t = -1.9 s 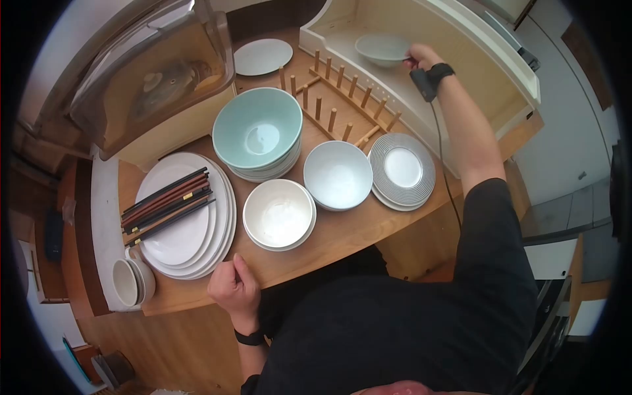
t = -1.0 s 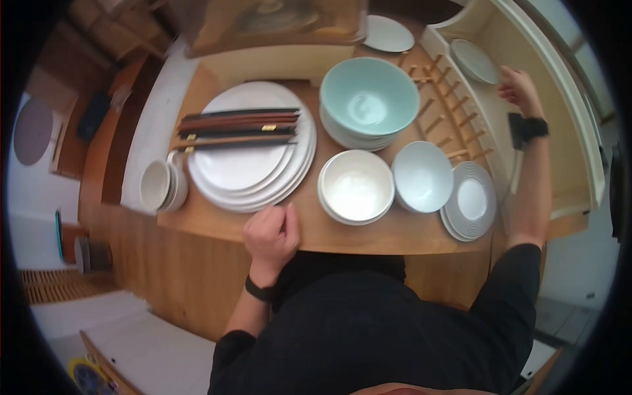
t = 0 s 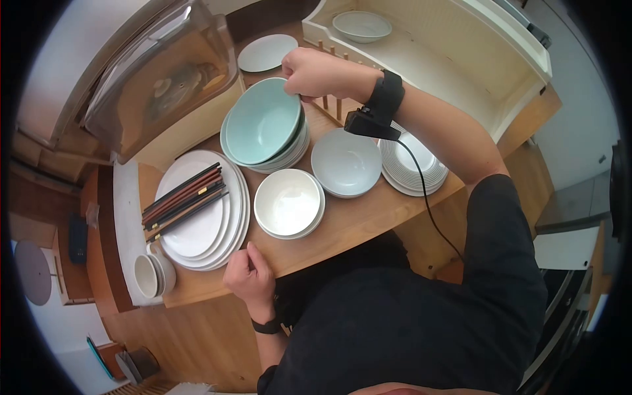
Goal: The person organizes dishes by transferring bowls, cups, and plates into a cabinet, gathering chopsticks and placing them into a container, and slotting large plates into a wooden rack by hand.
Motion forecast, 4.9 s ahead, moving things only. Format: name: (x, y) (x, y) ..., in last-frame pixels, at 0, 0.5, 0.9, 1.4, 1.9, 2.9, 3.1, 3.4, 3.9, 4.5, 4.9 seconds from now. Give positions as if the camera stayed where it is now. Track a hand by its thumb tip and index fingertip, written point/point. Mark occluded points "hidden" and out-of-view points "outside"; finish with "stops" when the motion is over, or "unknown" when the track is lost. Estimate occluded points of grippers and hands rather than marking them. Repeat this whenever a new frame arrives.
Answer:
mint green bowl: (264, 120) (347, 10) (361, 21) (360, 21) (348, 25) (348, 25) (348, 25) (348, 25) (348, 25) hidden hidden
mint green bowl: (227, 143) (227, 143) (227, 143) (227, 143) (227, 143) (355, 6) (359, 11) (360, 17) stops
right hand: (299, 87)/(298, 86) (374, 7)/(380, 11) (385, 18)/(383, 22) (385, 24)/(381, 25) (301, 58)/(310, 56) (379, 6)/(379, 9) (385, 15)/(381, 16) (381, 19)/(383, 23) (387, 24)/(388, 25) (210, 214)/(190, 195) (186, 214)/(179, 196)

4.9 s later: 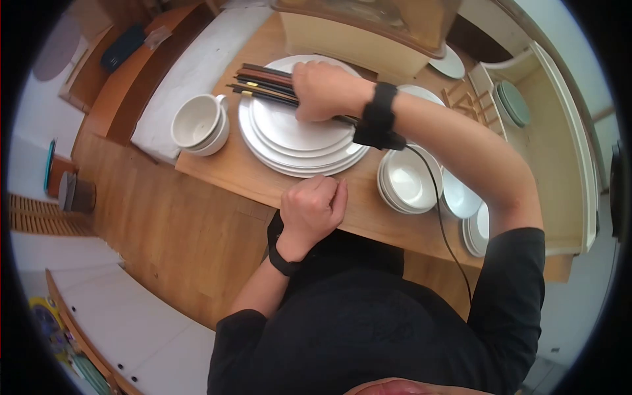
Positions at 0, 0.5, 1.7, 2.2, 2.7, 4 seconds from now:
bundle of dark chopsticks: (291, 91) (320, 52) (498, 115) (499, 129) (508, 137) (506, 124)
left hand: (342, 181)/(332, 197) (348, 182)/(337, 198) (508, 102)/(505, 101) (507, 100)/(525, 103) (504, 91)/(503, 82) (525, 126)/(521, 138)
right hand: (304, 105)/(309, 85) (366, 73)/(362, 71) (496, 132)/(484, 118) (511, 137)/(494, 129) (514, 136)/(500, 127) (500, 143)/(493, 125)

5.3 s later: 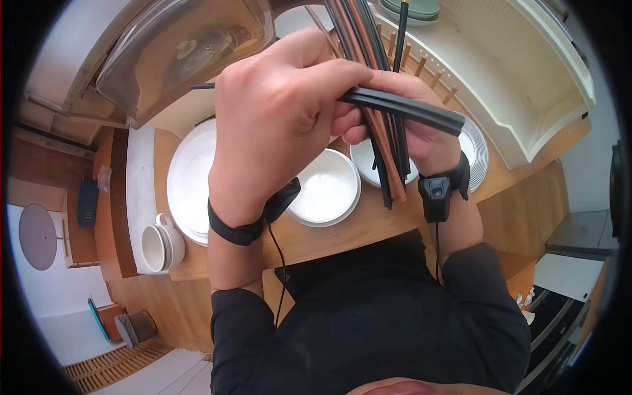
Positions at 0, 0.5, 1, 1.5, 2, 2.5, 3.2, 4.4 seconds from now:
bundle of dark chopsticks: (377, 89) (374, 88) (379, 76) (362, 61) (368, 53) (364, 63) (383, 66) (373, 75)
left hand: (322, 89)/(365, 67) (304, 85)/(326, 74) (196, 22)/(227, 25) (230, 19)/(269, 31) (283, 27)/(295, 30) (287, 32)/(282, 19) (263, 24)/(259, 40) (269, 30)/(268, 34)
right hand: (374, 67)/(336, 87) (362, 79)/(344, 105) (369, 59)/(353, 79) (356, 69)/(342, 86) (353, 80)/(335, 93) (349, 84)/(330, 96) (365, 65)/(343, 79) (361, 64)/(338, 77)

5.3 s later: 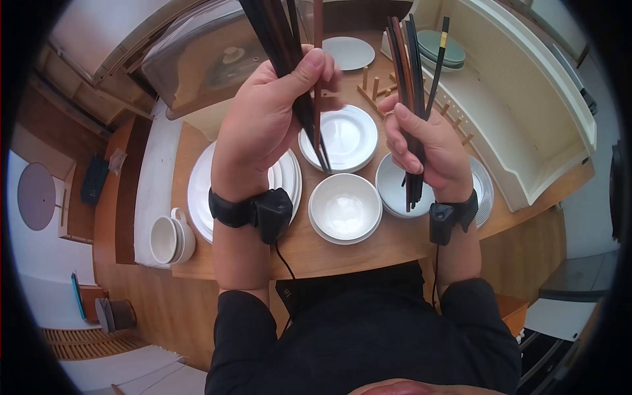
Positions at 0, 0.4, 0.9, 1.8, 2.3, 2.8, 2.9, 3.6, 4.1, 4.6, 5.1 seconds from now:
bundle of dark chopsticks: (413, 111) (412, 108) (402, 110) (327, 72) (293, 56) (294, 60) (266, 59) (328, 68) (294, 61) (297, 62) (275, 58)
left hand: (319, 47)/(332, 67) (325, 41)/(324, 80) (372, 76)/(367, 73) (326, 69)/(328, 67) (324, 44)/(338, 69) (358, 64)/(353, 61) (333, 50)/(331, 49) (346, 72)/(335, 68) (332, 45)/(325, 92) (352, 62)/(349, 77) (333, 56)/(327, 48)
right hand: (406, 102)/(385, 111) (402, 115)/(380, 125) (387, 123)/(365, 134) (414, 98)/(397, 111) (406, 106)/(373, 113) (388, 121)/(360, 129) (388, 122)/(363, 132) (407, 102)/(387, 115) (396, 113)/(381, 120) (390, 124)/(368, 128) (390, 125)/(365, 138)

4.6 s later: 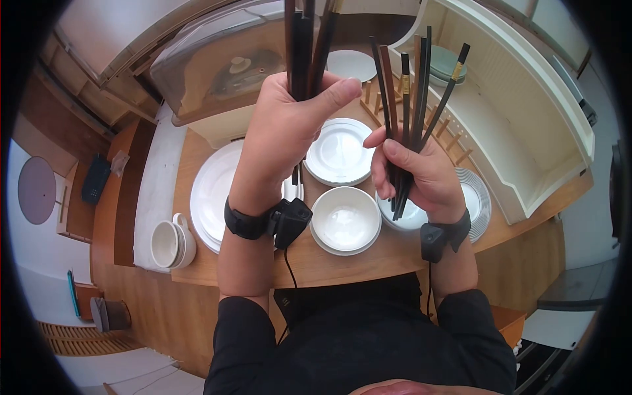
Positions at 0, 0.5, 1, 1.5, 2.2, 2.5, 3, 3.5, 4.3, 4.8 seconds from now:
bundle of dark chopsticks: (304, 79) (284, 74) (363, 117) (297, 81) (330, 85) (345, 93) (306, 80) (324, 85) (309, 90) (338, 94)
left hand: (357, 81)/(353, 95) (339, 74)/(333, 66) (351, 106)/(363, 97) (326, 64)/(334, 94) (383, 91)/(381, 104) (399, 113)/(393, 103) (335, 64)/(343, 84) (369, 81)/(366, 84) (337, 56)/(350, 84) (382, 97)/(373, 115)
right hand: (391, 141)/(369, 144) (391, 142)/(367, 153) (411, 127)/(384, 143) (408, 124)/(388, 122) (399, 136)/(377, 139) (395, 136)/(372, 134) (398, 128)/(365, 134) (389, 140)/(360, 162) (384, 137)/(354, 156) (392, 138)/(358, 169)

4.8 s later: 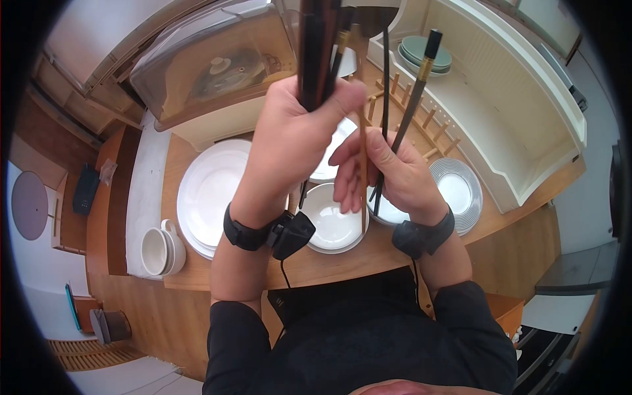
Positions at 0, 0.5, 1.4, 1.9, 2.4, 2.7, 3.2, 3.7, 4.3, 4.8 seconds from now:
bundle of dark chopsticks: (314, 89) (322, 90) (337, 97) (280, 68) (258, 80) (249, 112) (167, 150) (171, 150) (157, 120) (169, 127)
left hand: (360, 88)/(352, 108) (354, 89)/(351, 105) (330, 96)/(347, 68) (328, 68)/(320, 79) (297, 49)/(308, 72) (270, 53)/(274, 75) (123, 70)/(145, 81) (131, 65)/(153, 80) (149, 60)/(172, 72) (140, 57)/(158, 73)
right hand: (373, 131)/(340, 165) (371, 117)/(343, 152) (392, 119)/(372, 142) (398, 111)/(370, 128) (359, 124)/(339, 137) (275, 139)/(288, 156) (277, 131)/(275, 133) (277, 138)/(276, 137) (271, 126)/(272, 127) (313, 109)/(313, 110)

